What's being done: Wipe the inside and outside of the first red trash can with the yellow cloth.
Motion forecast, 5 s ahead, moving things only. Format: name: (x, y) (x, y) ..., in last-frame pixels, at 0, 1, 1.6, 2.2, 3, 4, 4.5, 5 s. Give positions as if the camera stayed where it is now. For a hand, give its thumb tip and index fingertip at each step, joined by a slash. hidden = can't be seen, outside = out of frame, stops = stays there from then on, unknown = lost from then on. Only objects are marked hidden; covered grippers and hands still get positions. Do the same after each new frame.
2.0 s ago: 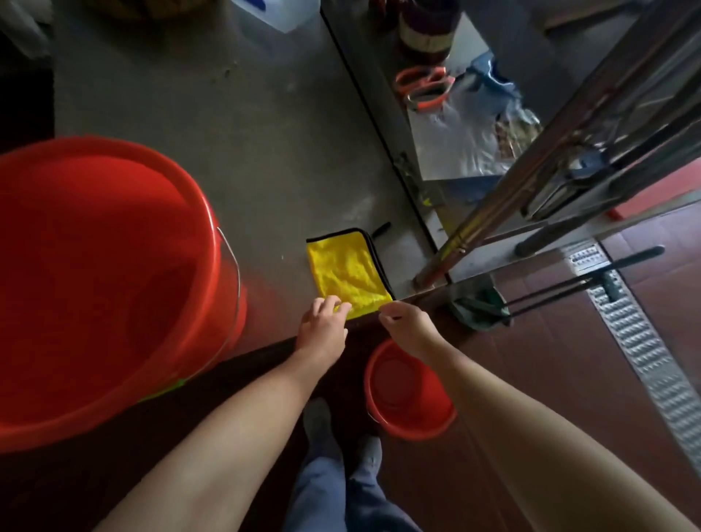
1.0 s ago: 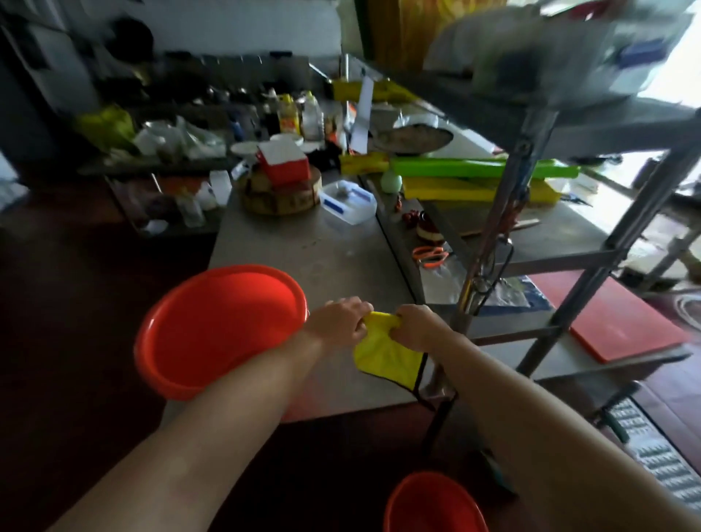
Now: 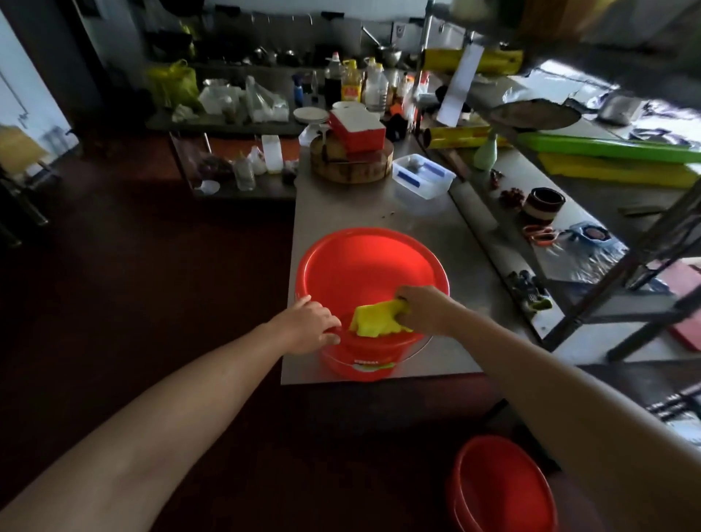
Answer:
yellow cloth with black trim: (381, 319) (367, 335) (385, 336) (406, 334) (401, 335) (420, 331) (412, 343) (404, 342)
left hand: (340, 341)/(339, 325) (328, 331)/(336, 321) (358, 340)/(359, 325) (355, 344)/(352, 327) (371, 342)/(370, 326) (351, 335)/(356, 324) (360, 348)/(364, 337) (378, 350)/(379, 332)
right hand: (399, 320)/(397, 311) (353, 351)/(352, 324) (369, 355)/(366, 327) (395, 356)/(389, 327) (391, 349)/(383, 321) (418, 355)/(405, 325) (411, 365)/(401, 334) (396, 362)/(388, 329)

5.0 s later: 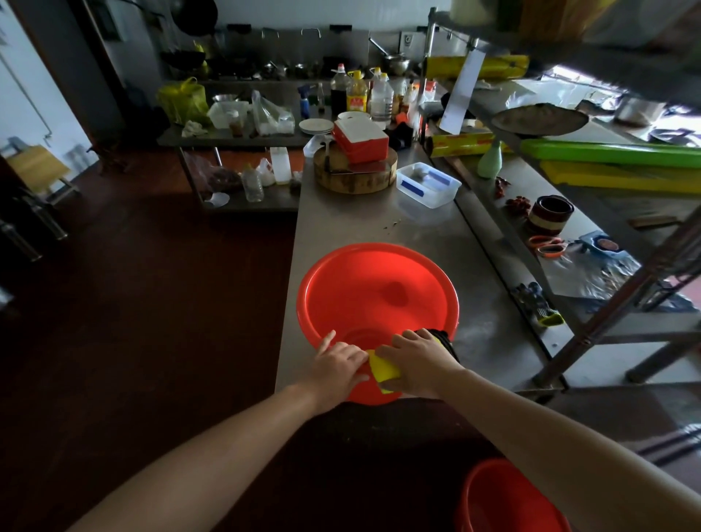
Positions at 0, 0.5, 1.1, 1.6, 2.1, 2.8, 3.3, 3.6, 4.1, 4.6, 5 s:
yellow cloth with black trim: (392, 365) (395, 363) (401, 355) (420, 345) (424, 339) (432, 411) (431, 419) (427, 414) (405, 427) (396, 398) (392, 402)
red plastic trash bucket: (378, 313) (380, 312) (377, 307) (383, 304) (383, 305) (404, 333) (404, 351) (399, 347) (404, 359) (414, 366) (416, 371)
left hand: (364, 374)/(367, 354) (366, 377)/(367, 354) (365, 367)/(364, 344) (344, 347)/(349, 330) (342, 346)/(349, 331) (364, 424)/(357, 401) (374, 452)/(360, 429) (381, 449)/(366, 426) (376, 469)/(365, 446) (378, 476)/(366, 458) (379, 481)/(368, 464)
right hand: (383, 388)/(377, 351) (386, 387)/(380, 350) (397, 369)/(387, 337) (415, 367)/(403, 332) (420, 367)/(409, 330) (399, 408)/(408, 400) (394, 424)/(400, 413) (394, 436)/(403, 416) (379, 438)/(377, 419) (372, 410)/(375, 398) (374, 410)/(377, 400)

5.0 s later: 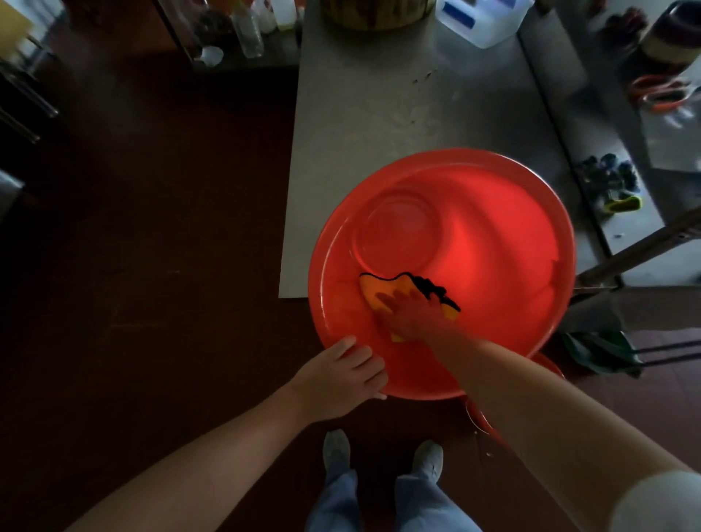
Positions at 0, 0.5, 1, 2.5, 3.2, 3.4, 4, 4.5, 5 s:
yellow cloth with black trim: (406, 301) (390, 299) (435, 291) (413, 331) (421, 326) (415, 308) (418, 303) (432, 346) (451, 304)
red plastic trash bucket: (438, 271) (428, 261) (419, 262) (418, 263) (406, 251) (417, 257) (423, 246) (427, 257) (405, 242)
left hand: (384, 387)/(373, 369) (388, 381)/(374, 362) (373, 378)/(344, 333) (394, 392)/(359, 356) (381, 378)/(348, 347) (383, 379)/(350, 346) (396, 378)/(357, 347) (383, 380)/(352, 343) (323, 328)/(307, 286)
right hand: (385, 309)/(390, 297) (362, 312)/(362, 298) (407, 316)/(413, 311) (391, 355)/(390, 333) (385, 334)/(391, 318) (385, 316)/(390, 302) (391, 319)/(394, 302) (399, 384)/(400, 333) (466, 375)/(443, 332)

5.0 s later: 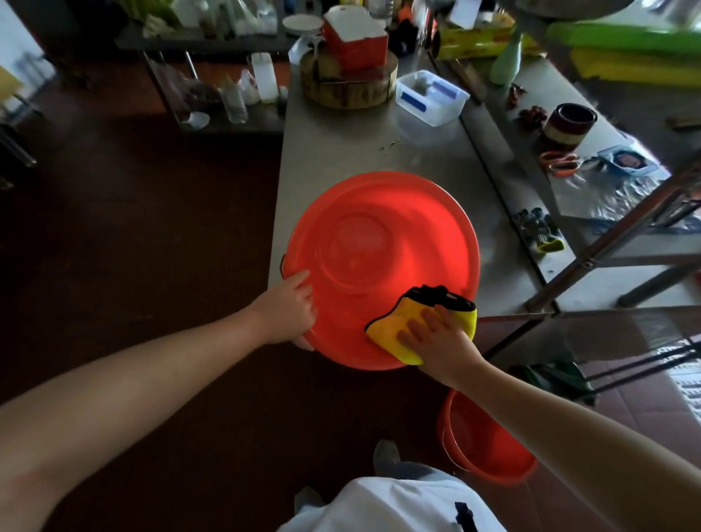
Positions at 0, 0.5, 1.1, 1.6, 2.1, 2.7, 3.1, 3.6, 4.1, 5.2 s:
yellow cloth with black trim: (419, 322) (404, 323) (401, 298) (375, 301) (396, 305) (402, 314) (427, 314) (404, 331) (396, 300) (413, 314)
red plastic trash bucket: (380, 270) (393, 260) (391, 276) (406, 277) (405, 274) (402, 274) (403, 273) (403, 274) (407, 264) (389, 253)
left hand: (311, 345)/(297, 308) (365, 360)/(347, 335) (367, 373)/(352, 351) (380, 369)/(365, 351) (384, 373)/(370, 349) (378, 372)/(360, 350) (378, 374)/(362, 350) (378, 373)/(361, 351) (385, 368)/(369, 347) (331, 326)/(330, 298)
right hand: (436, 384)/(415, 347) (382, 348)/(386, 324) (383, 310)/(386, 296) (354, 315)/(356, 301) (378, 330)/(380, 313) (377, 335)/(381, 325) (400, 336)/(408, 323) (378, 343)/(382, 327) (373, 308)/(377, 300) (419, 359)/(395, 321)

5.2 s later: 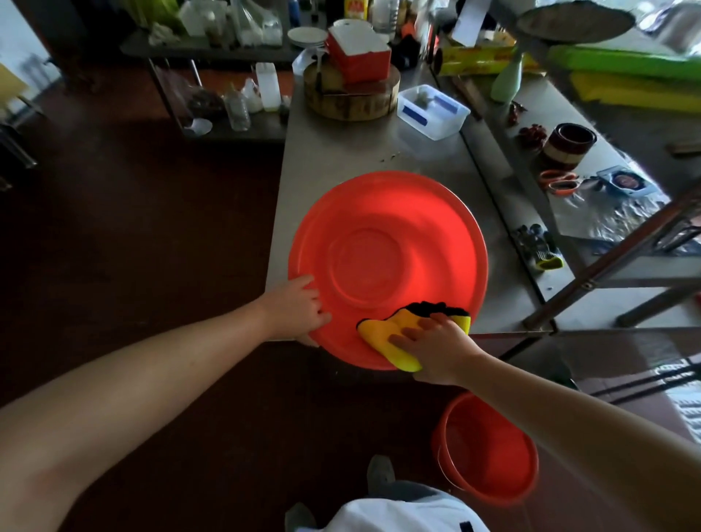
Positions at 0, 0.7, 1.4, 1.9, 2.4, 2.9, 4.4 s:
yellow cloth with black trim: (410, 332) (390, 322) (400, 310) (426, 300) (437, 303) (429, 324) (408, 329)
red plastic trash bucket: (387, 270) (401, 280) (421, 286) (422, 291) (418, 290) (413, 292) (414, 278)
left hand: (326, 344)/(326, 313) (370, 379)/(352, 354) (390, 384)/(371, 359) (390, 386)/(369, 358) (387, 389)/(368, 361) (381, 391)/(362, 365) (367, 377)/(348, 354)
right hand: (415, 379)/(391, 339) (373, 336)/(371, 322) (378, 330)/(377, 313) (421, 347)/(420, 327) (421, 334)/(423, 319) (411, 349)/(412, 333) (385, 356)/(388, 331)

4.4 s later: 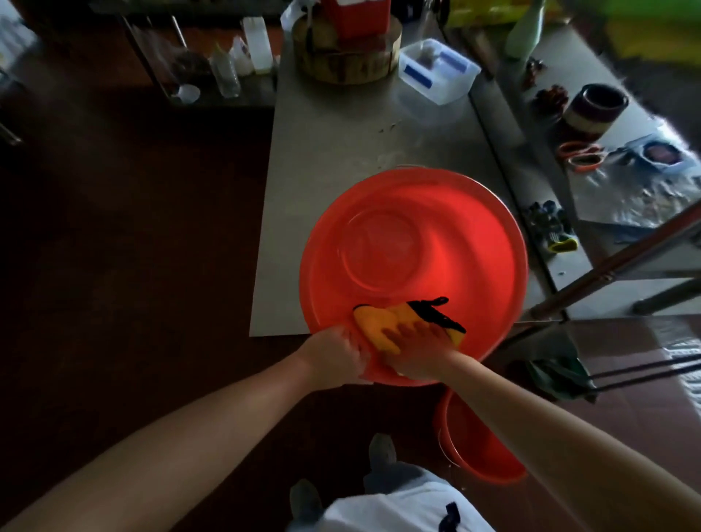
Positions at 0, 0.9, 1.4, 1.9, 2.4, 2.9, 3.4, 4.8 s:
yellow cloth with black trim: (405, 327) (409, 331) (398, 304) (407, 297) (439, 274) (442, 277) (414, 317) (399, 306)
red plastic trash bucket: (412, 274) (396, 269) (409, 275) (425, 279) (424, 278) (411, 274) (409, 280) (417, 279)
left hand: (360, 384)/(339, 358) (369, 380)/(357, 336) (377, 390)/(353, 358) (384, 389)/(357, 362) (391, 386)/(363, 357) (387, 386)/(360, 360) (379, 393)/(355, 366) (387, 402)/(355, 381)
right hand: (380, 358)/(384, 328) (416, 386)/(397, 338) (375, 326)/(375, 308) (387, 314)/(392, 296) (426, 316)/(427, 297) (443, 332)/(447, 311) (402, 341)/(403, 320) (381, 331)/(383, 314)

